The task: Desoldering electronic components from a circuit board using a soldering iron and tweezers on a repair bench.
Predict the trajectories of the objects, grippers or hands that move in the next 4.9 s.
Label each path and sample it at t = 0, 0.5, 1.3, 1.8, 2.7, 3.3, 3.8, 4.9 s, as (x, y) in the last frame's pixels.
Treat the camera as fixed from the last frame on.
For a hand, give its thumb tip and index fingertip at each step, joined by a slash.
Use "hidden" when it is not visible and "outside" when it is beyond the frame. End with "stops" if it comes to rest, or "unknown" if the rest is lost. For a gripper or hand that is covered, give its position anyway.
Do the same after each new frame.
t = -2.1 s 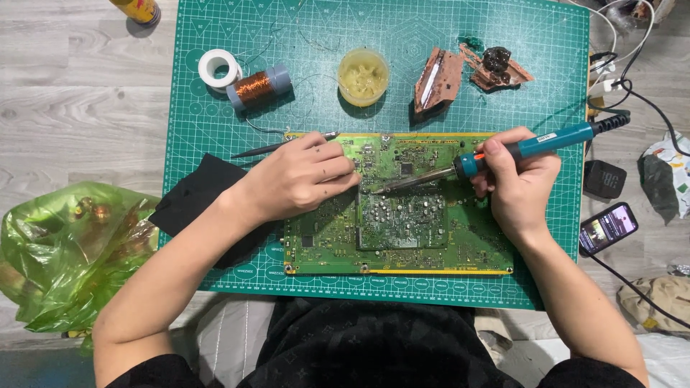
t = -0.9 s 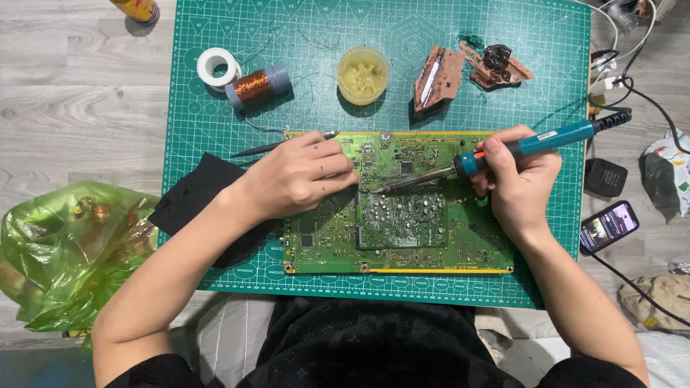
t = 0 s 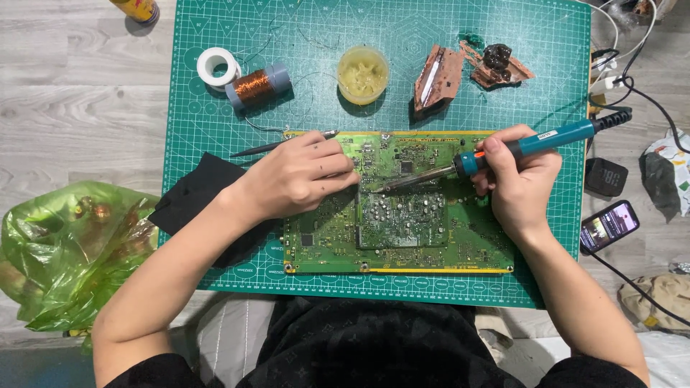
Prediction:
right hand: (491, 139)/(480, 148) (491, 137)/(479, 146) (492, 137)/(480, 147) (492, 136)/(480, 146) (495, 135)/(492, 152) (505, 135)/(498, 151) (505, 135)/(499, 151) (491, 139)/(479, 149)

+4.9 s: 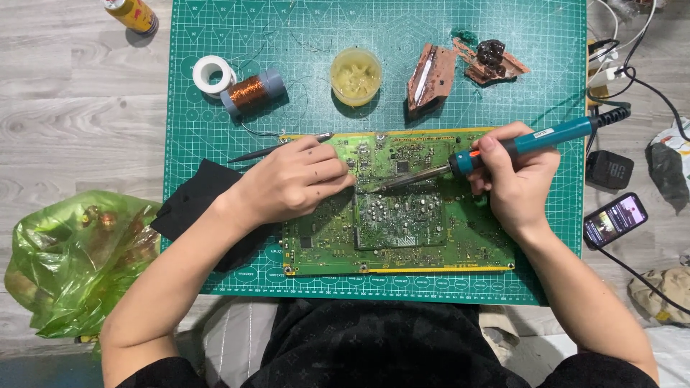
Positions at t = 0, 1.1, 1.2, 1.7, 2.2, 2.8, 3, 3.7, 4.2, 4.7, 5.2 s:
left hand: (351, 177)/(348, 181) (351, 177)/(348, 181) (351, 178)/(346, 182) (350, 179)/(346, 184) (348, 176)/(345, 181) (348, 177)/(345, 181) (352, 181)/(339, 186) (352, 182)/(337, 186) (352, 180)/(337, 186) (348, 178)/(347, 181) (354, 181)/(336, 188)

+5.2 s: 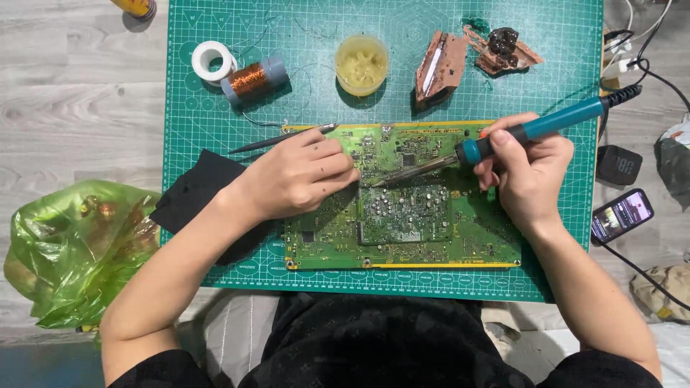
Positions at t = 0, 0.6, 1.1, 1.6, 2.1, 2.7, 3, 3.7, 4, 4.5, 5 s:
teal soldering iron: (509, 139) (510, 140) (510, 139) (505, 140) (513, 136) (516, 141) (520, 141) (547, 132) (554, 130) (550, 144) (554, 142)
left hand: (360, 175)/(340, 182) (358, 174)/(341, 181) (358, 174)/(339, 182) (358, 174)/(339, 182) (358, 174)/(337, 183) (357, 174)/(340, 182) (358, 175)/(338, 183) (344, 172)/(352, 171) (338, 165)/(348, 163) (361, 205)/(359, 159) (358, 202)/(364, 138)
right hand: (496, 129)/(486, 136) (492, 129)/(488, 141) (499, 124)/(490, 138) (490, 127)/(486, 141) (499, 119)/(497, 140) (507, 127)/(501, 144) (512, 126)/(505, 143) (546, 117)/(534, 130) (559, 115)/(547, 126) (545, 140)/(540, 133) (547, 136)/(546, 132)

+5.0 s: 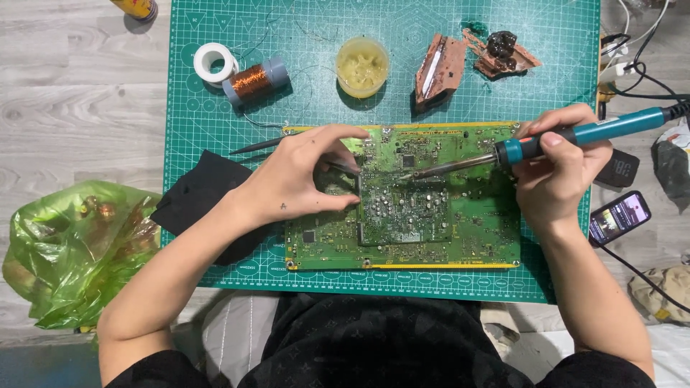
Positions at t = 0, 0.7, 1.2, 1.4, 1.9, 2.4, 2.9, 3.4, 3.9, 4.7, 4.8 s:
teal soldering iron: (552, 142) (565, 165) (552, 157) (549, 159) (549, 163) (584, 116) (565, 98) (561, 101) (564, 105) (577, 105) (577, 105)
right hand: (545, 136)/(544, 133) (567, 158)/(561, 155) (559, 153)/(545, 145) (556, 160)/(542, 144) (556, 167)/(544, 143) (603, 93)/(580, 113) (581, 76)/(577, 104) (577, 80)/(575, 103) (581, 88)/(579, 107) (596, 83)/(595, 105) (600, 84)/(594, 109)

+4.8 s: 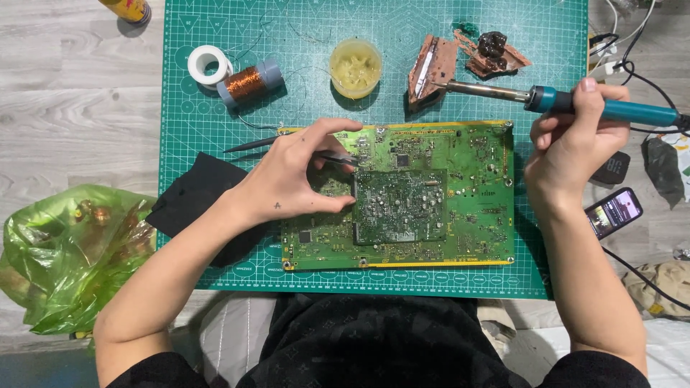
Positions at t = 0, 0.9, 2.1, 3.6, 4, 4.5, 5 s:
teal soldering iron: (566, 102) (562, 111) (601, 99) (592, 105) (591, 106) (608, 108) (602, 107)
curved-tip tweezers: (333, 158) (335, 161) (307, 123) (305, 123) (288, 120) (287, 119) (208, 81)
left hand: (354, 201)/(360, 130) (353, 201)/(359, 129) (324, 128)/(311, 106) (316, 128)/(314, 117) (302, 117)/(303, 102) (302, 121)/(298, 94) (219, 77)/(221, 64)
right hand: (588, 82)/(583, 106) (591, 107)/(576, 87) (616, 86)/(612, 97) (607, 93)/(602, 102) (606, 93)/(601, 102) (632, 103)/(619, 109) (632, 104)/(616, 108)

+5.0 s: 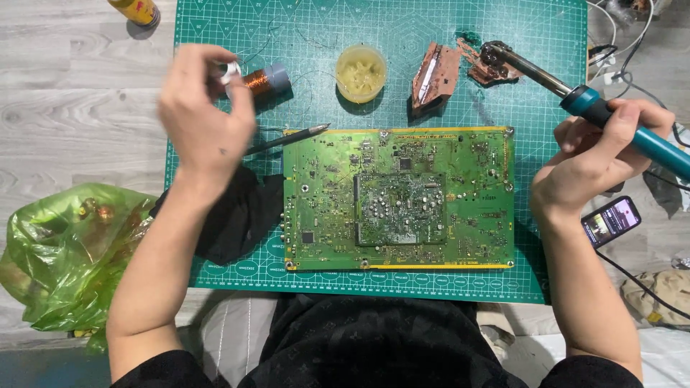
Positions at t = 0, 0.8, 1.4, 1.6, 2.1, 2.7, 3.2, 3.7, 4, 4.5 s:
teal soldering iron: (601, 114) (594, 110) (589, 122) (564, 133) (516, 152) (512, 157) (510, 156) stops
curved-tip tweezers: (219, 82) (192, 68) (194, 93) (230, 148) (280, 177) (289, 173) (293, 175) stops
white solder spool: (227, 71) (217, 69) (224, 114) (252, 170) (282, 200) (289, 194) (292, 198) stops
left hand: (229, 78)/(232, 65) (242, 81)/(210, 58) (259, 135)/(230, 90) (281, 200)/(276, 154) (305, 222)/(291, 194) (309, 214)/(282, 181) (309, 217)/(285, 184) stops
right hand: (630, 112)/(614, 115) (626, 109)/(610, 116) (637, 119)/(611, 120) (601, 115)/(575, 125) (518, 133)/(512, 146) (509, 141)/(505, 152) (505, 142)/(502, 153) (502, 142)/(498, 151) stops

